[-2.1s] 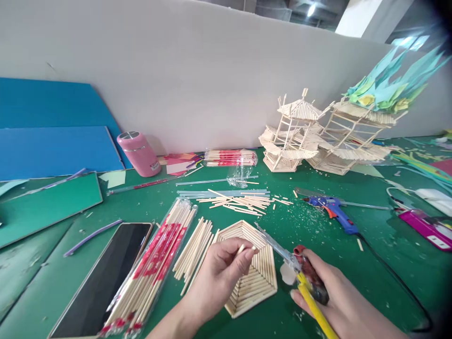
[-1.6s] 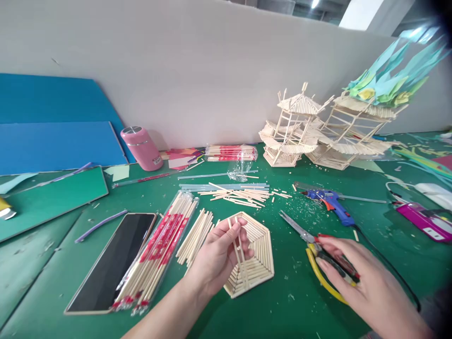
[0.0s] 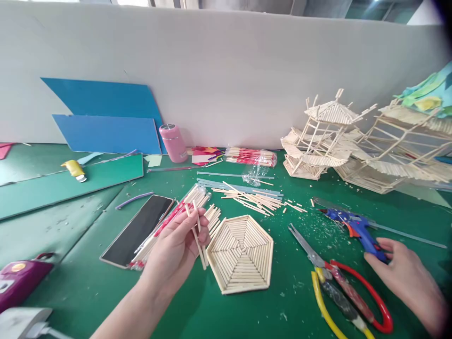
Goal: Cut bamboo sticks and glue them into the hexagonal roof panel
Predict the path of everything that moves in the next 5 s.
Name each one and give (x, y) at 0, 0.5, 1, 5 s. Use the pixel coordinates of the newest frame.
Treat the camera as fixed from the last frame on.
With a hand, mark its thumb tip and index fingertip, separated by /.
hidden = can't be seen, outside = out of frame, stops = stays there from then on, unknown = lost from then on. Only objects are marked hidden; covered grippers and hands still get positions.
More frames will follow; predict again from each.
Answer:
blue hot glue gun: (356, 227) (331, 226) (295, 226) hidden
bamboo stick: (199, 229) (210, 250) (232, 248) (229, 252)
bamboo stick: (196, 236) (205, 255) (227, 249) (237, 230)
left hand: (199, 213)/(204, 212) (215, 227)/(220, 232) (235, 226)/(239, 232) (234, 231)/(234, 237)

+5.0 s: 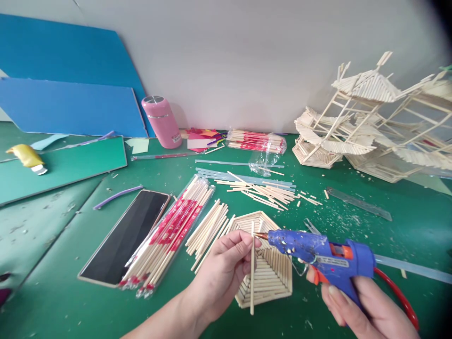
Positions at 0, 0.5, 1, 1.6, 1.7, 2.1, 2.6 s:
blue hot glue gun: hidden hidden (339, 253) (300, 227) stops
bamboo stick: (252, 267) (251, 267) (258, 273) (272, 303) (271, 301) (270, 297) (274, 301)
left hand: (255, 240)/(256, 246) (252, 237)/(255, 244) (260, 246)/(261, 253) (281, 273)/(284, 286) (280, 271)/(282, 285) (277, 269)/(286, 291) (279, 270)/(289, 294)

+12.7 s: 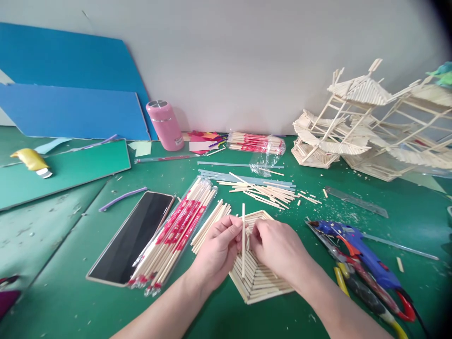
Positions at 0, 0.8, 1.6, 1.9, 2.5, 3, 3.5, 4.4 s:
bamboo stick: (244, 241) (249, 247) (248, 250) stops
bamboo stick: hidden (264, 250) (254, 251) stops
left hand: (244, 222)/(241, 230) (251, 228)/(251, 240) (252, 229)/(252, 240) (251, 230)/(251, 241) (253, 230)/(253, 242) stops
right hand: (257, 233)/(258, 243) (261, 229)/(261, 227) (254, 236)/(256, 231) stops

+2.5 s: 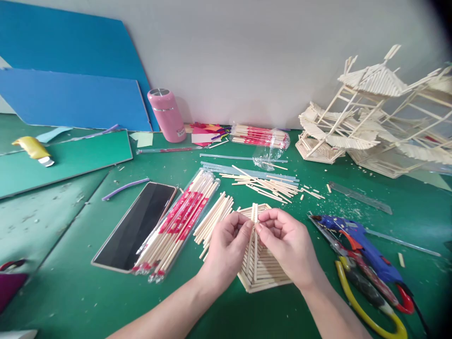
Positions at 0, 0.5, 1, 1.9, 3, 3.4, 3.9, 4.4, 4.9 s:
bamboo stick: (252, 240) (252, 240) (252, 240) (252, 242) (255, 246) (260, 245) (275, 242) stops
bamboo stick: (256, 241) (255, 241) (255, 241) (255, 242) (258, 247) (263, 246) (281, 243) stops
left hand: (257, 222)/(256, 233) (257, 223)/(256, 233) (257, 223)/(256, 234) (258, 224)/(257, 235) (260, 230)/(260, 239) (263, 227)/(261, 241) (278, 249)/(291, 266) (275, 249)/(288, 271) (275, 247)/(287, 271)
right hand: (256, 226)/(257, 223) (256, 227)/(257, 223) (257, 226)/(258, 224) (258, 225)/(257, 224) (258, 219)/(258, 226) (265, 215)/(267, 224) (283, 207)/(287, 213) (286, 209)/(288, 216) (281, 216)/(281, 225)

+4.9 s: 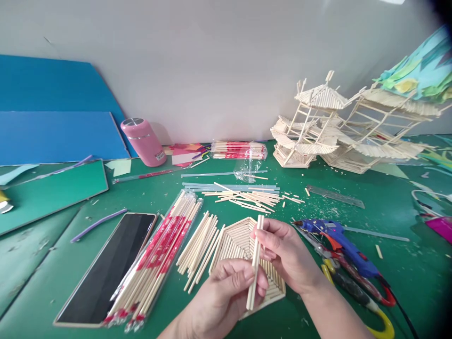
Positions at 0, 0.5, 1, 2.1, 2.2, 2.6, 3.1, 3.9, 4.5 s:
bamboo stick: (254, 262) (254, 255) (254, 250) (255, 244) (254, 245) (253, 247) (253, 244) (260, 246) (264, 247)
bamboo stick: (257, 263) (258, 256) (257, 251) (258, 244) (257, 246) (255, 247) (256, 245) (264, 246) (268, 248)
left hand: (254, 267)/(267, 291) (255, 262)/(265, 268) (253, 255)/(250, 266) unknown
right hand: (257, 233)/(259, 242) (258, 231)/(263, 244) (256, 235)/(260, 243) (256, 226)/(263, 243) (255, 226)/(265, 244) (255, 224)/(264, 242) (258, 218)/(252, 232) (264, 210)/(256, 215) (266, 212)/(257, 218)

